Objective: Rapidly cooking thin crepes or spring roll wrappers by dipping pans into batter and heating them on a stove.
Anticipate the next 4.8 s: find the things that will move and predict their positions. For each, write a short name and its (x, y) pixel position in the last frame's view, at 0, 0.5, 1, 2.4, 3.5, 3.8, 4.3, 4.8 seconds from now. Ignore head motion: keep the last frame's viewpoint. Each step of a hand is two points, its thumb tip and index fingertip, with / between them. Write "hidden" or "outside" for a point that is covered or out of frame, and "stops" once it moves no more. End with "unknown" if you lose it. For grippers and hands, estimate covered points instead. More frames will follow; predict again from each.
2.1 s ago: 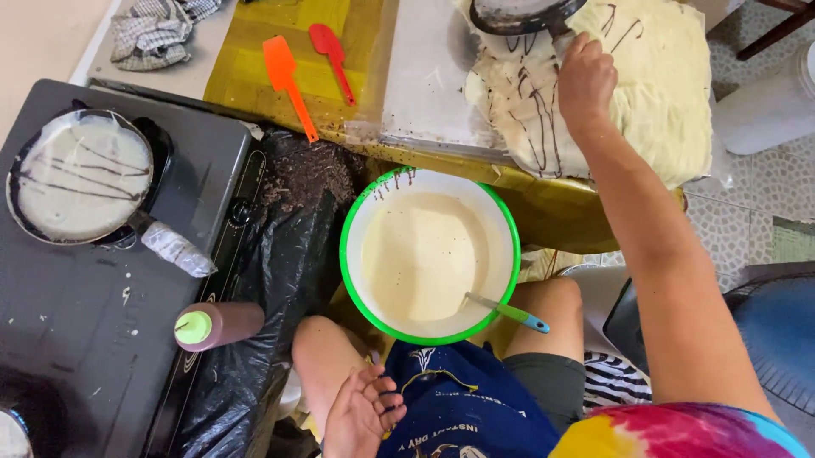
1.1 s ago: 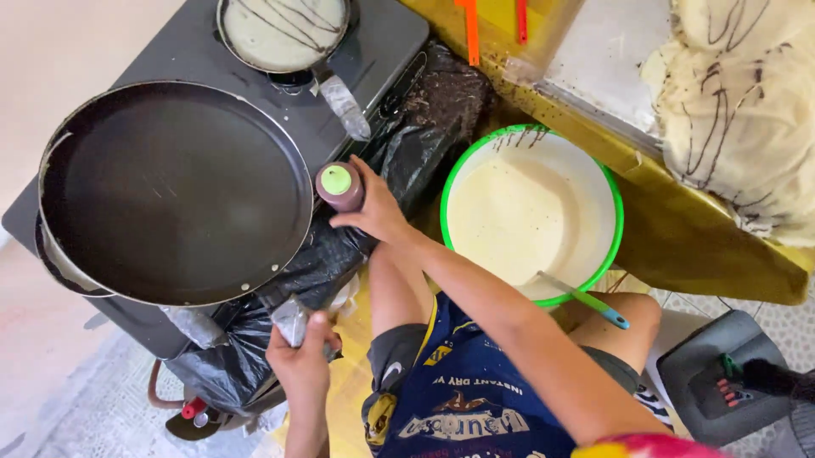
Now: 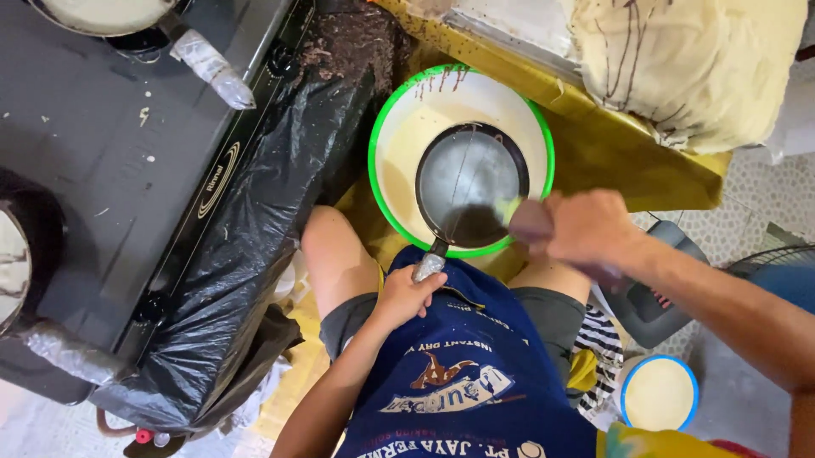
small frying pan with wrapped handle: (471, 186) (100, 157) (336, 125) (416, 133) (482, 186) (494, 178) (506, 159) (464, 168)
chocolate squeeze bottle with green cap: (550, 232) (343, 150) (262, 180) stops
ladle with green handle: (525, 246) (525, 246) (525, 246) (529, 146) (535, 182) (584, 162) (566, 199) (537, 208)
left hand: (443, 276)/(428, 291) (285, 312)/(275, 297) (363, 277)/(355, 289) (394, 203)/(384, 226) (459, 240)/(435, 253) (455, 263)/(441, 267) (466, 262)/(462, 267) (407, 234)/(388, 242)
right hand: (549, 245)/(562, 219) (331, 193)/(341, 131) (395, 193)/(394, 190) (590, 200)/(586, 171) (581, 232)/(587, 206) (626, 230)/(633, 201) (630, 254)/(634, 227) (573, 242)/(581, 233)

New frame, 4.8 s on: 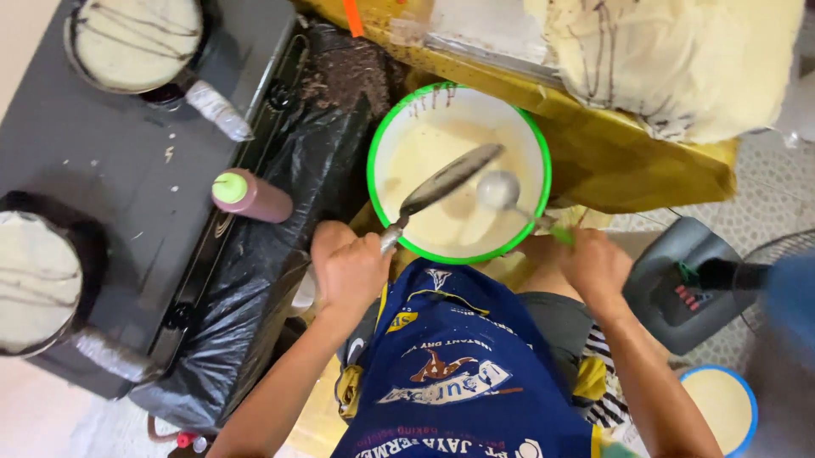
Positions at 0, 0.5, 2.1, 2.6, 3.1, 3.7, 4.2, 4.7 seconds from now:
small frying pan with wrapped handle: (451, 179) (454, 184) (43, 283) (38, 294) (33, 306) stops
small frying pan with wrapped handle: (34, 282) (34, 282) (381, 125) outside outside (215, 162) (122, 293) (453, 228)
chocolate squeeze bottle with green cap: (252, 196) (252, 196) (252, 196) (252, 196) (252, 196) (245, 209) (240, 220) (490, 209)
ladle with green handle: (525, 214) (488, 239) hidden (519, 278) stops
left hand: (389, 246)/(370, 255) (368, 248)/(368, 250) (111, 353)/(120, 348) unknown
right hand: (564, 246)/(573, 235) (504, 251)/(546, 261) (481, 222)/(446, 214) (657, 58)/(682, 12) (684, 11)/outside (358, 263)/(354, 275) (251, 243)/(259, 192) (498, 254)/(513, 208)

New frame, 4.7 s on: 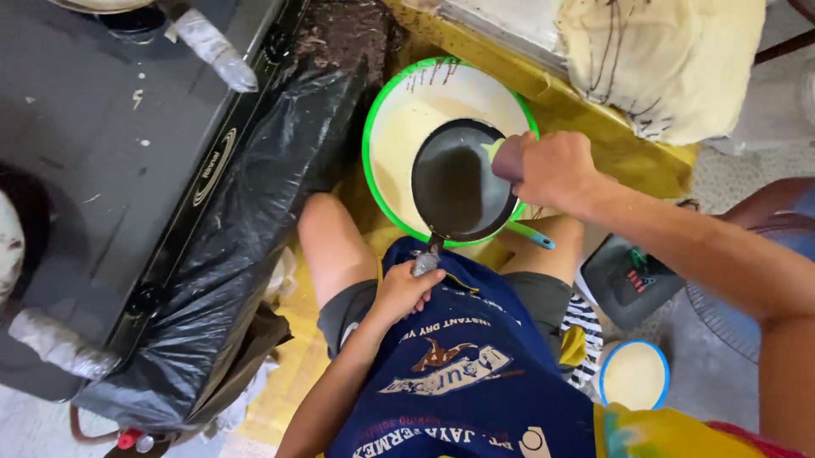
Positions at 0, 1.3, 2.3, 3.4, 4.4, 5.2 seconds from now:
small frying pan with wrapped handle: (463, 181) (117, 177) (424, 140) (468, 135) (459, 163) (452, 169)
chocolate squeeze bottle with green cap: (513, 159) hidden (241, 174) stops
ladle with green handle: (527, 234) (527, 234) (526, 176) (519, 159) (554, 158) (489, 225)
left hand: (439, 275)/(428, 286) (277, 333)/(272, 329) (398, 207)/(386, 226) (442, 211)/(435, 233) (427, 243)/(405, 249) (388, 218)/(378, 231)
right hand: (516, 203)/(530, 160) (339, 210)/(347, 169) (574, 214)/(577, 191) (567, 207)/(568, 180) (584, 217)/(592, 197) (510, 247)/(511, 241)

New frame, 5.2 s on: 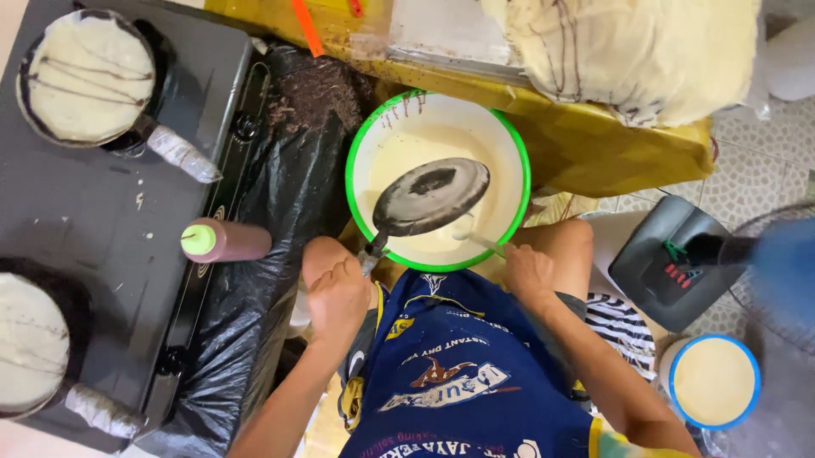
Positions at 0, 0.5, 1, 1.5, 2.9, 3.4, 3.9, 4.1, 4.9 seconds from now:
small frying pan with wrapped handle: (87, 79) (87, 79) (49, 77) (371, 15) outside (136, 266) (236, 262) (379, 227) (288, 211)
small frying pan with wrapped handle: (430, 196) (424, 194) (364, 157) (87, 81) (90, 103) stops
chocolate squeeze bottle with green cap: (225, 240) (225, 240) (225, 240) (225, 240) (225, 240) (278, 235) (338, 228) (434, 246) (403, 187)
ladle with green handle: (484, 243) (492, 262) stops
left hand: (358, 261)/(350, 275) (362, 270)/(365, 276) (346, 259)/(356, 275) (152, 131)/(183, 141) (406, 235)/(389, 217) (283, 345)/(265, 333) (295, 364)/(299, 386) (375, 328)/(374, 339) (323, 337)/(324, 348)
right hand: (509, 263)/(510, 256) (425, 212)/(416, 191) (119, 129)/(120, 149) (464, 134)/(434, 123) outside (272, 269)/(297, 286) (311, 253)/(330, 196) (419, 271)/(430, 230) (364, 208)/(405, 146)

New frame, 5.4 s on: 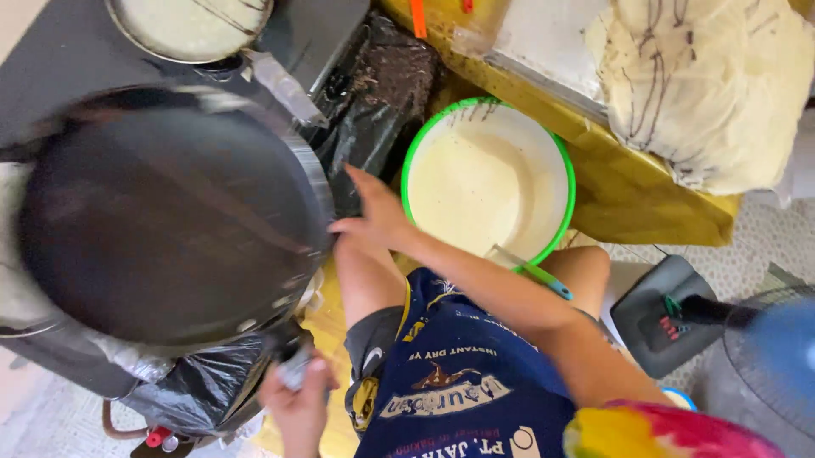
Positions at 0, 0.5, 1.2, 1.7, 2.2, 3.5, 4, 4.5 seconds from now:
small frying pan with wrapped handle: (172, 219) (470, 192) (495, 165) (480, 152) (542, 154) (562, 191) (548, 174) (554, 189)
chocolate squeeze bottle with green cap: (413, 177) (311, 185) stops
ladle with green handle: (532, 271) (545, 223) (564, 194) (586, 152) (570, 184) (596, 184) (590, 200) (549, 252)
left hand: (320, 366)/(315, 357) (436, 264)/(410, 277) (443, 220)/(432, 240) (444, 233)/(448, 255) (489, 217)/(482, 241) (489, 261)/(476, 279) (482, 249)/(465, 262) (447, 246)/(448, 250)
right hand: (342, 228)/(356, 173) (587, 238)/(584, 242) (620, 242)/(619, 218) (640, 210)/(639, 177) (621, 241)/(627, 210) (625, 249)/(638, 222) (628, 263)/(636, 242) (586, 267)/(580, 269)

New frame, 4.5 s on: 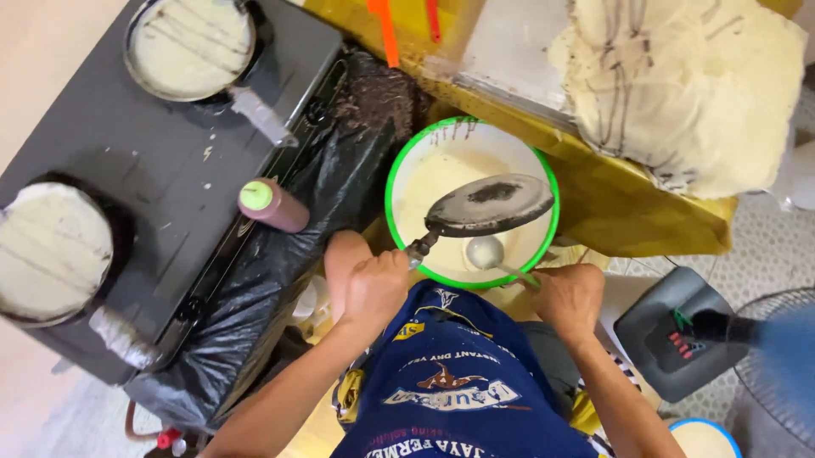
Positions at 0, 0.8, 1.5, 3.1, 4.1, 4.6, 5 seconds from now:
small frying pan with wrapped handle: (51, 252) (51, 252) (92, 113) (605, 11) (155, 281) (460, 259) (468, 244)
small frying pan with wrapped handle: (489, 205) (455, 196) (58, 219) (48, 292) stops
chocolate squeeze bottle with green cap: (274, 205) (274, 205) (274, 205) (274, 205) (267, 222) (482, 242) (528, 294)
ladle with green handle: (507, 267) (520, 300) (520, 300) (520, 300) (520, 300) (520, 300) hidden
left hand: (394, 263)/(396, 266) (408, 267)/(407, 258) (149, 287)/(167, 293) (294, 337)/(287, 332) (227, 396)/(224, 416) (419, 356)/(405, 362) (423, 343)/(411, 350)
right hand: (543, 282)/(539, 284) (303, 311)/(295, 303) (200, 229)/(174, 239) (690, 60)/(694, 17) (241, 249)/(258, 207) (482, 268)/(499, 230) (504, 317)/(535, 278)

